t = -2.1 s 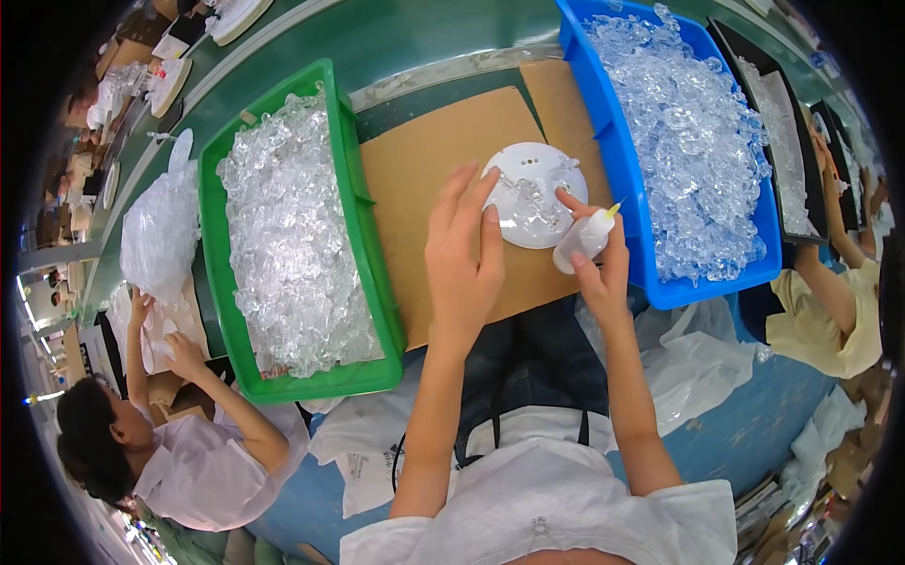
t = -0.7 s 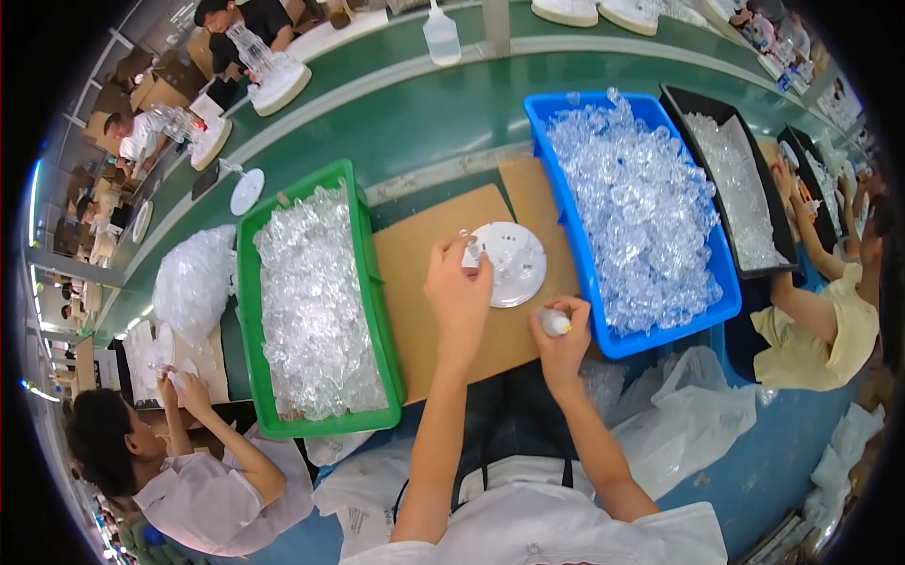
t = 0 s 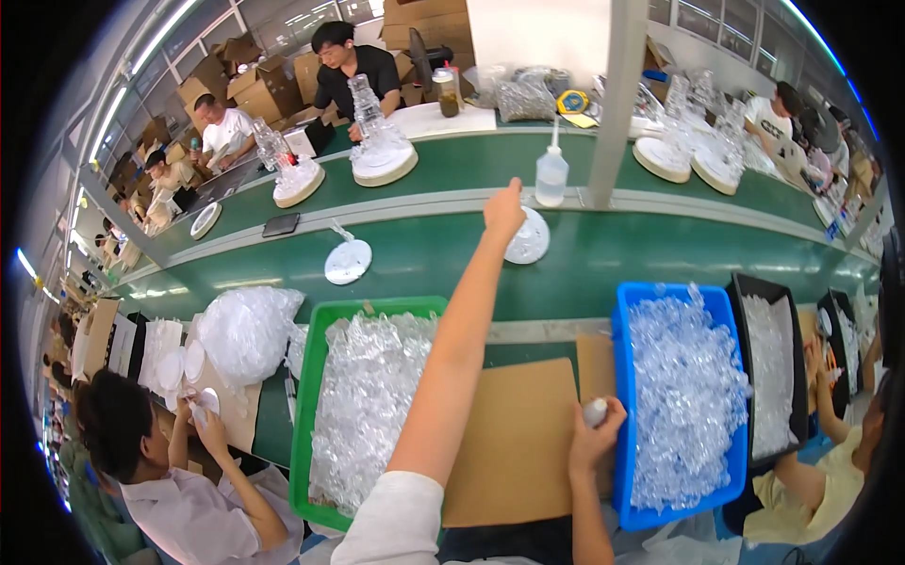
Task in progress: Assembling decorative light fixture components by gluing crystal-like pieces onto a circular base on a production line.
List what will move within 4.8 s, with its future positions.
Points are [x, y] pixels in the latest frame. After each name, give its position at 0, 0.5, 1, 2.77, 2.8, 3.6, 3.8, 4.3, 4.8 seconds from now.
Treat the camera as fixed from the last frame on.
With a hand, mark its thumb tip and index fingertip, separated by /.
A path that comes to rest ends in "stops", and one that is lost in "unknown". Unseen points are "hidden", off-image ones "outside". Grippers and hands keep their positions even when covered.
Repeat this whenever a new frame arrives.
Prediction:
white round base with clear cross: [523, 236] [626, 322] stops
white round base with clear cross: [348, 261] [348, 261] [421, 207] [500, 414] [500, 415] [518, 449] [518, 453] [522, 458] [535, 457]
clear crystal figurine: hidden hidden hidden [558, 425] [558, 421] [559, 447] [547, 463] [551, 464] [564, 469]
left hand: [514, 205]/[518, 187] [386, 213]/[394, 193] [402, 202]/[402, 203] [508, 466]/[493, 444] [506, 452]/[488, 429] [516, 466]/[507, 444] [523, 484]/[515, 459] [529, 491]/[524, 464] [534, 494]/[530, 468]
right hand: [577, 406]/[606, 399] [585, 414]/[615, 400] [588, 443]/[615, 423] [535, 443]/[543, 429] [535, 434]/[543, 422] [547, 448]/[553, 438] [536, 465]/[544, 449] [538, 471]/[548, 456] [548, 480]/[564, 460]

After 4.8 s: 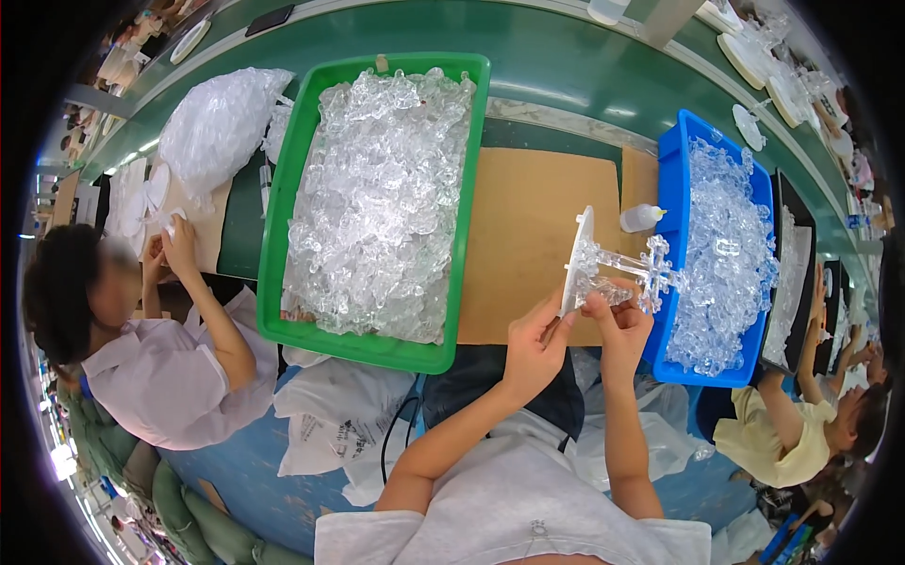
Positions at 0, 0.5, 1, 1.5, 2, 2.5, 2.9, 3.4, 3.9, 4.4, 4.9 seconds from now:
white round base with clear cross: [580, 264] [580, 264] [563, 246] [558, 243] [556, 246] [567, 242] [575, 237] [558, 232] [551, 241] [554, 252] [549, 255]
clear crystal figurine: [604, 290] [605, 292] [564, 256] [550, 250] [565, 247] [580, 245] [581, 243] [566, 241] [574, 245] [584, 257] [579, 260]
left hand: [567, 315]/[567, 279] [569, 319]/[568, 280] [545, 272]/[539, 244] [531, 303]/[521, 267] [545, 305]/[536, 270] [555, 297]/[545, 265] [558, 300]/[556, 267] [550, 293]/[545, 262] [564, 286]/[550, 249] [552, 280]/[548, 242] [548, 287]/[542, 252]
right hand: [585, 300]/[603, 279] [593, 297]/[604, 284] [555, 257]/[573, 253] [535, 251]/[556, 250] [553, 246]/[569, 242] [569, 233]/[589, 229] [562, 236]/[590, 229] [553, 234]/[584, 224] [561, 240]/[585, 232] [580, 248]/[594, 238] [567, 251]/[591, 241]

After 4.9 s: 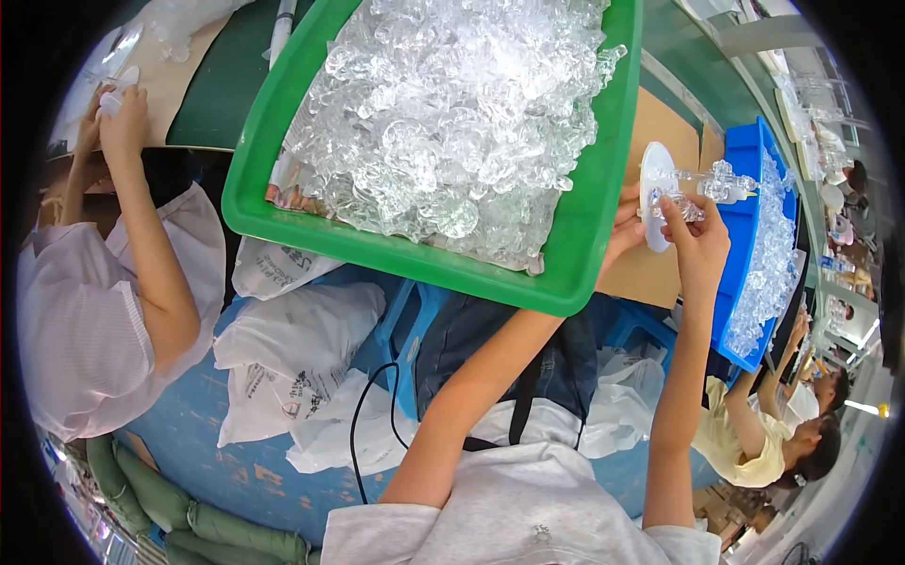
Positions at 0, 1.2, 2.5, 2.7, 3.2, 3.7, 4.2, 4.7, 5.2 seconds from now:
white round base with clear cross: [659, 195] [645, 171] [640, 167] [643, 166] [638, 166] [643, 168] [641, 167] [638, 164] [649, 174]
small glue bottle with yellow tip: [723, 190] [723, 190] [723, 190] [713, 186] [686, 254] [659, 257] [649, 259] [644, 262] [658, 265]
clear crystal figurine: [679, 210] [637, 167] [637, 167] [637, 167] [637, 167] [637, 167] [637, 167] [637, 167] hidden
small clear crystal piece: hidden [775, 288] [745, 232] [745, 233] [744, 232] [756, 234] [755, 237] [757, 235] [776, 239]
left hand: [645, 229]/[641, 189] [604, 298]/[615, 265] [592, 238]/[613, 197] [598, 238]/[616, 196] [594, 234]/[617, 197] [595, 233]/[623, 198] [593, 230]/[624, 197] [590, 231]/[617, 194] [594, 248]/[621, 219]
right hand: [663, 198]/[677, 196] [756, 278]/[764, 273] [677, 210]/[704, 208] [680, 186]/[719, 192] [664, 249]/[684, 246] [635, 253]/[649, 253] [628, 254]/[641, 254] [619, 262]/[634, 262] [633, 263]/[646, 263]

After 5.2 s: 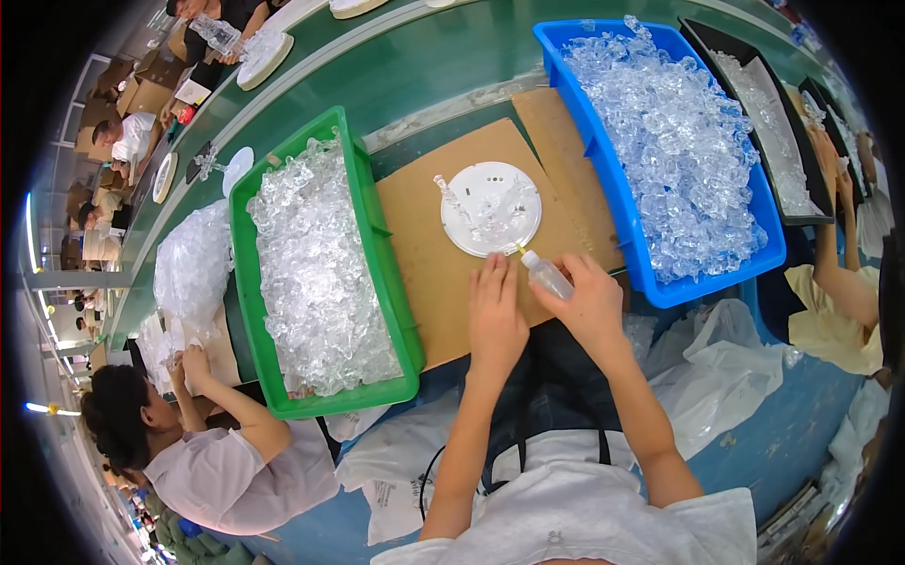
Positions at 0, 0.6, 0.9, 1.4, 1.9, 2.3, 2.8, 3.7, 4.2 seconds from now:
white round base with clear cross: [491, 209] [494, 207] [496, 210] [510, 212] [510, 213] [505, 212] [479, 149] [487, 15] [487, 15]
white round base with clear cross: [238, 169] [238, 169] [238, 169] [238, 169] [238, 169] [238, 169] [238, 169] [393, 64] [477, 171]
small glue bottle with yellow tip: [549, 275] [550, 278] [554, 283] [557, 284] [571, 285] [569, 250] [579, 178] [574, 191] [568, 180]
left hand: [505, 297]/[505, 260] [475, 281]/[475, 245] [490, 288]/[487, 252] [516, 299]/[513, 260] [514, 298]/[513, 260] [505, 275]/[480, 246] [451, 136]/[431, 126] [372, 49]/[373, 29] [331, 179]/[308, 156]
right hand: [538, 286]/[559, 272] [542, 286]/[563, 273] [546, 291]/[567, 279] [547, 291]/[569, 279] [563, 293]/[584, 282] [559, 259]/[580, 244] [561, 198]/[584, 173] [570, 218]/[593, 190] [573, 227]/[602, 184]

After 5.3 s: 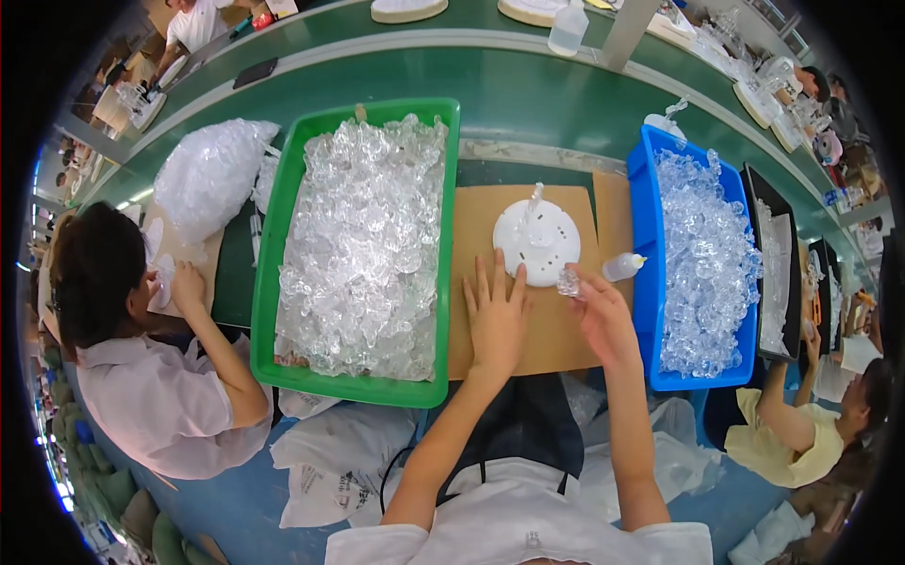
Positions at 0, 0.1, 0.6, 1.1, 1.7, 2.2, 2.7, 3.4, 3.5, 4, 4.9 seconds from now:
white round base with clear cross: [536, 243] [541, 258] [544, 263] [546, 259] [549, 257] [548, 256] [541, 256] [540, 257] [541, 256] [537, 262] [536, 265]
clear crystal figurine: [570, 281] [568, 280] [533, 273] [529, 271] [555, 269] [531, 270] [524, 277] [539, 265] [548, 262] [539, 278] [534, 277]
left hand: [526, 297]/[521, 261] [529, 317]/[523, 281] [529, 329]/[527, 292] [532, 331]/[526, 295] [530, 325]/[523, 297] [534, 324]/[528, 298] [533, 320]/[525, 293] [543, 309]/[530, 273] [537, 302]/[521, 267] [533, 300]/[535, 260] [543, 308]/[543, 273]
right hand: [579, 290]/[570, 265] [564, 290]/[566, 264] [546, 284]/[554, 259] [546, 282]/[553, 260] [569, 274]/[579, 254] [551, 278]/[553, 251] [542, 279]/[545, 263] [548, 273]/[555, 243] [554, 268]/[564, 242] [549, 285]/[558, 262] [549, 288]/[555, 262]

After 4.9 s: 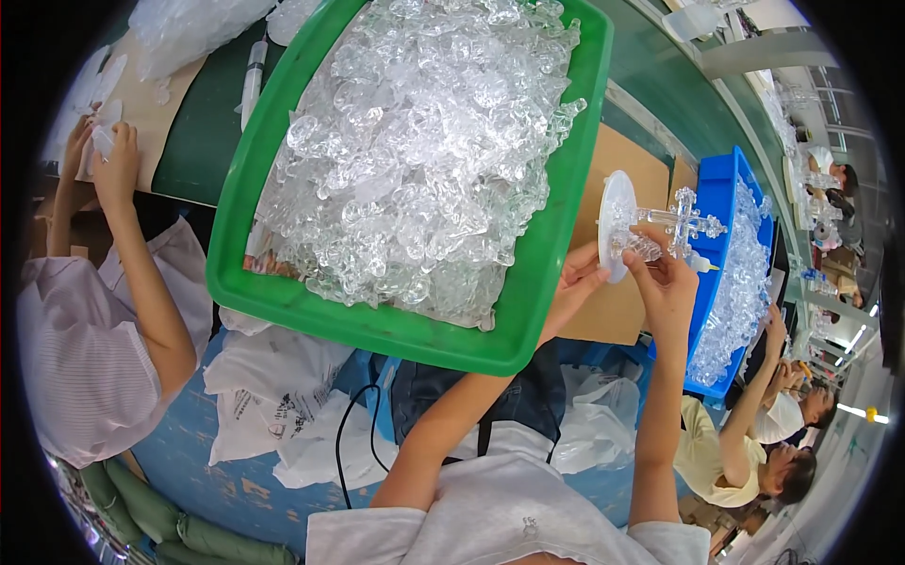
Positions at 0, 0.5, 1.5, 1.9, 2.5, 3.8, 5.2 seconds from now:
white round base with clear cross: [618, 226] [616, 226] [614, 225] [601, 218] [597, 219] [590, 217] [591, 209]
small glue bottle with yellow tip: [696, 263] [696, 263] [696, 263] [696, 263] [696, 263] [696, 263] [655, 311]
clear crystal figurine: [636, 244] [644, 255] [627, 250] [589, 229] [575, 216] stops
small clear crystal piece: hidden hidden hidden hidden [736, 279] [602, 239] [597, 233]
right hand: [625, 255]/[635, 231] [633, 261]/[649, 241] [613, 258]/[631, 241] [577, 237]/[598, 225] [728, 288]/[747, 269] [606, 246]/[613, 232] [617, 304]/[635, 291]

